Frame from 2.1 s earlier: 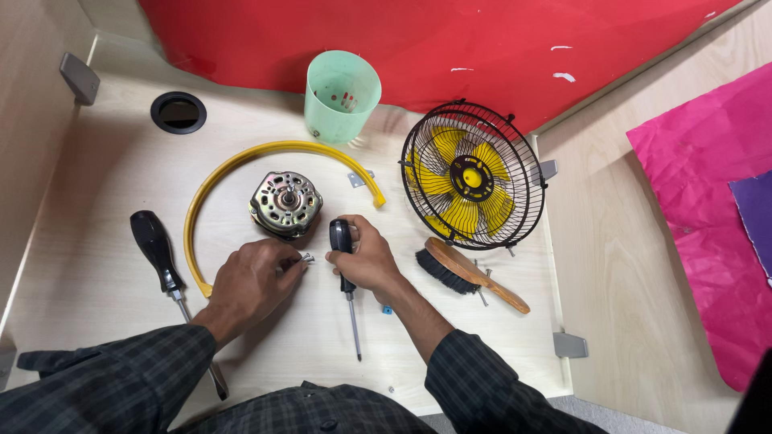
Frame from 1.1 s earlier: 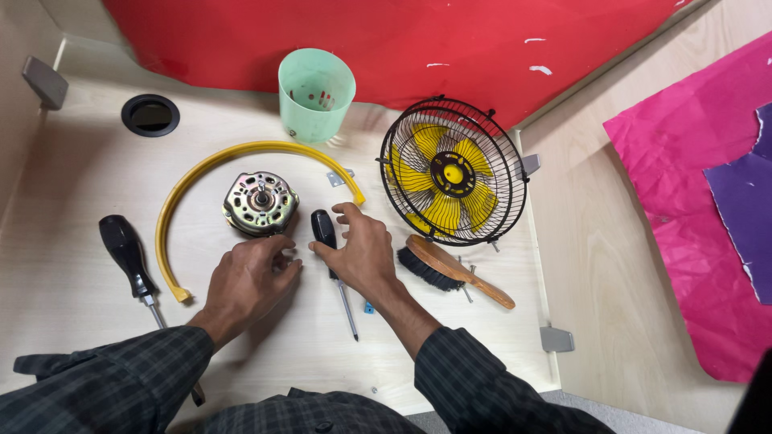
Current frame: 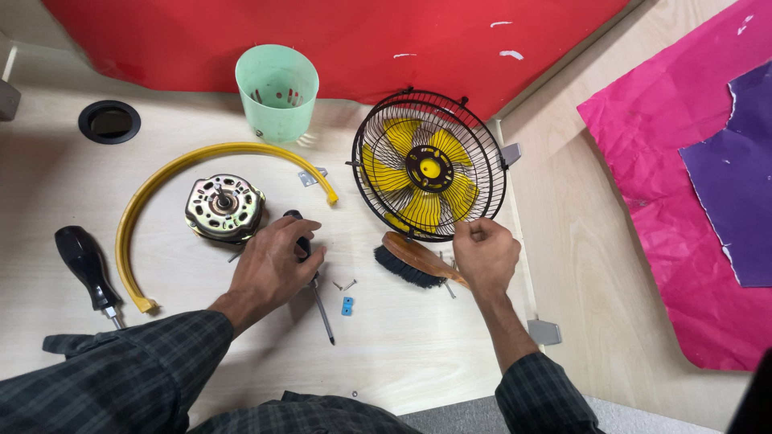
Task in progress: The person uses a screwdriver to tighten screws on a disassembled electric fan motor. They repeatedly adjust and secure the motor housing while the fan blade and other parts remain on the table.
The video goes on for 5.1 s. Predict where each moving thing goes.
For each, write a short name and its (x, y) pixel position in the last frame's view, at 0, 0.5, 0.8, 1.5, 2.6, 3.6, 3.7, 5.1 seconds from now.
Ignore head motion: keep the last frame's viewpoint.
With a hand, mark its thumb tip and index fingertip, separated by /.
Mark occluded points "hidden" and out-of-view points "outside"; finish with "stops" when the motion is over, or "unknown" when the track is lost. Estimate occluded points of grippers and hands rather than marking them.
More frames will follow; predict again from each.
silver bolt: (476, 238) (480, 237) hidden hidden (275, 260) (276, 256) (270, 257) (236, 242)
left hand: (321, 254)/(314, 229) (318, 254)/(312, 229) (321, 249)/(316, 227) (344, 247)/(341, 227) (265, 272)/(267, 257) (225, 268)/(217, 261) (223, 268)/(219, 263) (223, 255)/(186, 224)
right hand: (461, 226)/(462, 235) (481, 240)/(487, 234) (480, 238)/(482, 235) (465, 243)/(469, 247) (281, 266)/(283, 249) (276, 265)/(276, 254) (270, 268)/(271, 258) (241, 249)/(244, 239)

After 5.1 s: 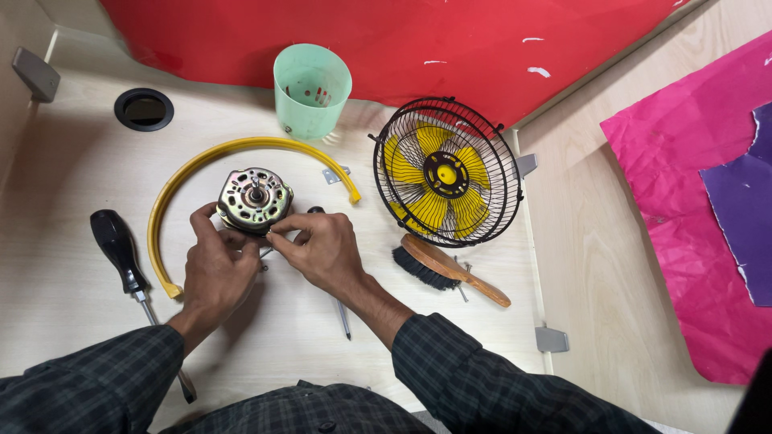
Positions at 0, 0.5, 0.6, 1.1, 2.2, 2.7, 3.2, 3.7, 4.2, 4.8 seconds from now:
left hand: (253, 243)/(219, 211) (255, 240)/(220, 211) (259, 234)/(220, 213) (268, 231)/(216, 214) (272, 232)/(219, 216) (270, 232)/(217, 215) (263, 234)/(217, 214) (244, 235)/(222, 227) (238, 245)/(228, 245) (218, 200)/(209, 218)
right hand: (273, 238)/(275, 229) (273, 239)/(270, 229) (276, 239)/(271, 228) (274, 232)/(276, 230) (282, 225)/(288, 219) (284, 227)/(288, 222) (289, 217)/(288, 215) (303, 216)/(304, 210) (305, 271)/(301, 262) (266, 218)/(277, 196)

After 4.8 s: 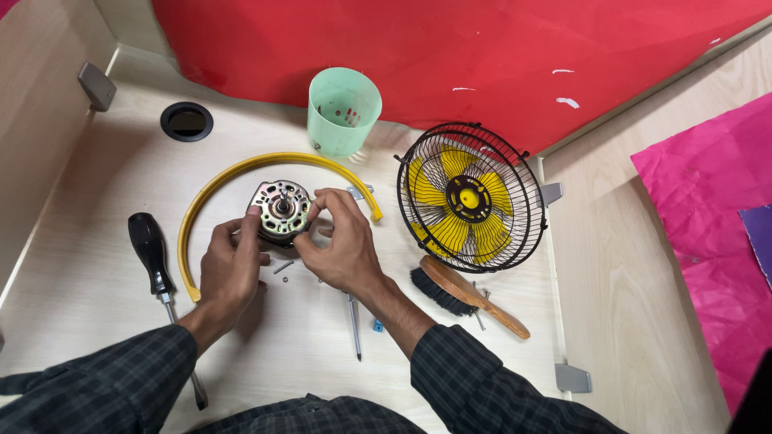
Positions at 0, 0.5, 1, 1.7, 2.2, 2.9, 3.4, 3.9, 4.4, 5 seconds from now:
metal fan motor: (282, 212) (281, 209) (288, 190) stops
black-handled Phillips screwdriver: (352, 299) (352, 299) (352, 299) (352, 299) (352, 299) (352, 299) (352, 299) (349, 288) (370, 279) (339, 284)
small metal nut: (324, 284) (324, 284) (324, 284) (324, 284) (317, 277) (300, 245) (288, 240) hidden hidden hidden
left hand: (255, 214)/(244, 230) (271, 211)/(248, 233) (264, 187)/(258, 184) (280, 192)/(258, 168) (252, 203)/(243, 198) (298, 274)/(300, 264) (292, 255)/(294, 252) (258, 236)/(257, 229) (255, 222)/(251, 215) (278, 218)/(272, 213)
right hand: (298, 233)/(310, 213) (273, 241)/(292, 197) (297, 181)/(312, 185) (311, 187)/(311, 203) (323, 279)/(319, 270) (303, 247)/(309, 242) (291, 244)/(296, 239) (334, 236)/(352, 228) (348, 215)/(341, 209) (297, 211)/(303, 214)

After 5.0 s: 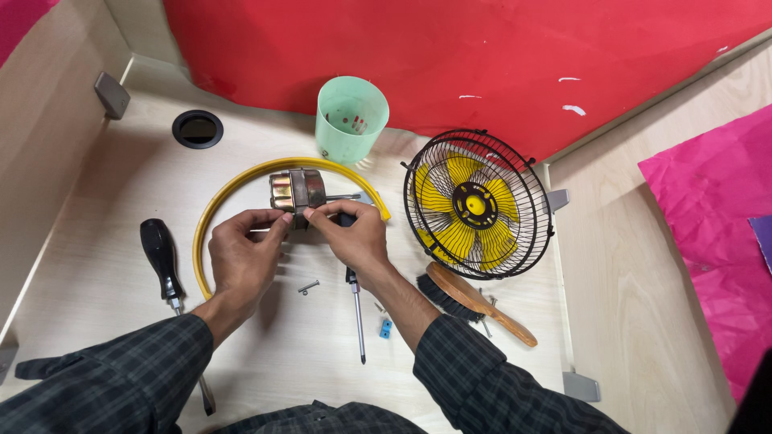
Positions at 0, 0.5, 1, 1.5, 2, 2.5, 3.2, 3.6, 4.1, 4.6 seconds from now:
black-handled Phillips screwdriver: (353, 282) (346, 281) (347, 282) (348, 282) (349, 283) (347, 282) (354, 282) (347, 281) (348, 282) (361, 259)
right hand: (307, 215)/(313, 219) (306, 213)/(310, 220) (306, 216)/(309, 222) (307, 216)/(310, 222) (309, 217)/(311, 223) (307, 215)/(310, 221) (305, 216)/(308, 214) (306, 216)/(309, 217) (306, 219)/(308, 219) (383, 208)/(397, 183)

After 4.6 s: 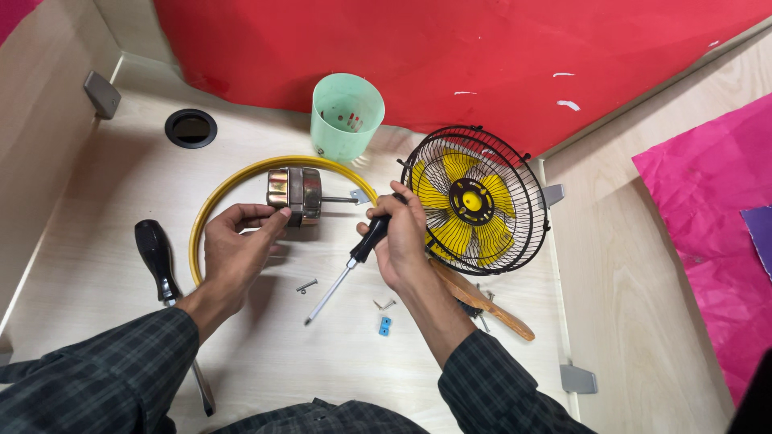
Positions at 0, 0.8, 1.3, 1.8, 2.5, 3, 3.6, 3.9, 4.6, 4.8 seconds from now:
metal fan motor: (294, 195) (296, 195) (296, 195) (296, 194) (296, 195) (297, 196) (299, 198) (295, 198) (279, 197) (275, 198)
black-handled Phillips screwdriver: (356, 258) (383, 215) (386, 215) (384, 215) (385, 215) (381, 213) (375, 213) (371, 219) (359, 222) (357, 220)
left hand: (286, 217)/(274, 214) (288, 217)/(285, 217) (287, 218)/(285, 219) (288, 218)/(285, 217) (288, 220)/(285, 218) (278, 218)/(283, 214) (267, 213)/(267, 199) (287, 231)/(262, 203) (286, 232)/(251, 193) (285, 232)/(248, 194)
right hand: (378, 207)/(392, 181) (429, 201)/(449, 200) (433, 201)/(451, 202) (431, 205)/(451, 204) (432, 205)/(451, 203) (425, 201)/(437, 200) (421, 209)/(441, 204) (416, 205)/(435, 215) (414, 224)/(414, 211) (412, 217)/(419, 206)

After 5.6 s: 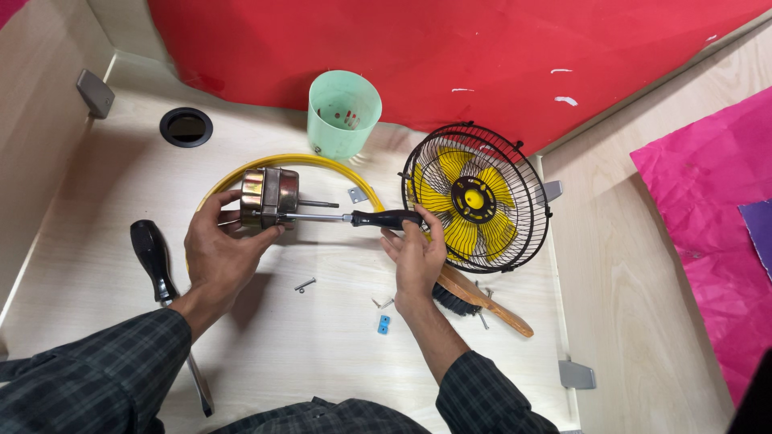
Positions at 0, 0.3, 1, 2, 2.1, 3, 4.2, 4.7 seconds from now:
left hand: (280, 233)/(242, 194) (280, 234)/(242, 197) (253, 212)/(242, 212) (248, 215)/(243, 215) (249, 216)/(242, 210) (251, 214)/(243, 216) (277, 223)/(239, 199) (278, 225)/(242, 202)
right hand: (408, 223)/(415, 207) (406, 212)/(413, 205) (413, 214)/(420, 196) (410, 204)/(411, 195) (410, 204)/(411, 196) (407, 213)/(414, 197) (412, 210)/(419, 196) (414, 210)/(424, 194)

